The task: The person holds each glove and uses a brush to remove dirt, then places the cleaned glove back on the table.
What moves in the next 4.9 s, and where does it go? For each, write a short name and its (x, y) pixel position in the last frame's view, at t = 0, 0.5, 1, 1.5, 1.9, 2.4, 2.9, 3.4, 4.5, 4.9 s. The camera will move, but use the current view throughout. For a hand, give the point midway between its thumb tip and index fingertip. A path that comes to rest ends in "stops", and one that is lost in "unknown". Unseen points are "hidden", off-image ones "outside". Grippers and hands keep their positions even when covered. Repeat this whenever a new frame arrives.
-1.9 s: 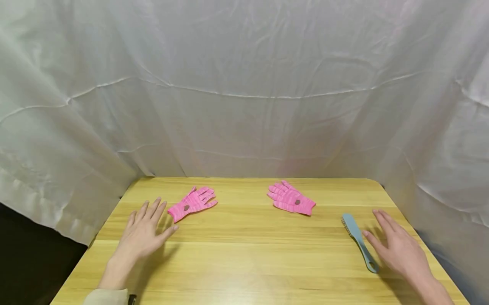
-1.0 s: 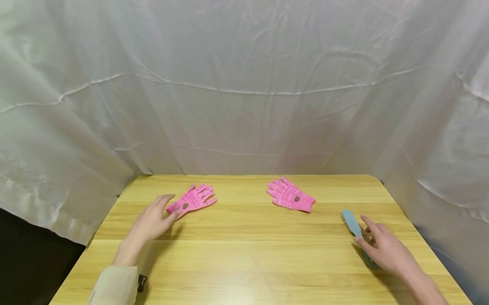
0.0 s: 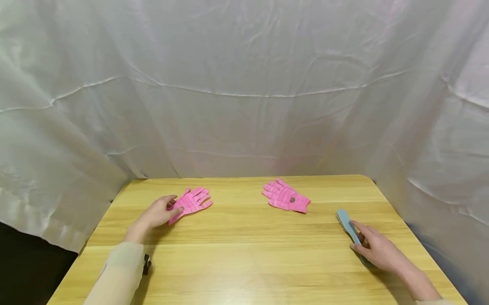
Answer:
pink knit glove: (189, 203) (189, 204) (189, 204) (189, 204) (189, 204) (190, 204) (191, 205) (197, 201) (219, 195) (225, 195)
light blue cleaning brush: (356, 238) (356, 237) (357, 238) (356, 238) (359, 236) (360, 234) (356, 228) (348, 214) (320, 207) (305, 203)
left hand: (182, 202) (183, 203) (184, 206) (184, 208) (183, 210) (185, 207) (188, 204) (194, 196) (216, 192) (223, 192)
right hand: (351, 233) (351, 233) (350, 233) (352, 232) (356, 230) (358, 227) (354, 220) (347, 211) (318, 204) (304, 200)

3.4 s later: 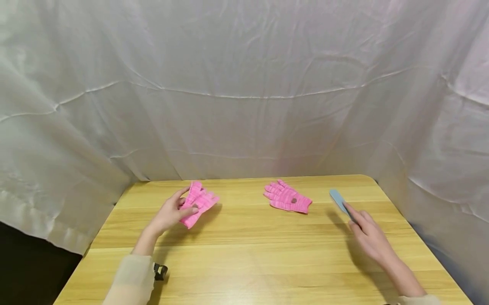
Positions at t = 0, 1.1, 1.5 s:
pink knit glove: (198, 202) (220, 196) (226, 197)
light blue cleaning brush: (349, 214) (321, 207) (305, 204)
left hand: (195, 197) (217, 193) (224, 194)
right hand: (348, 211) (319, 204) (305, 200)

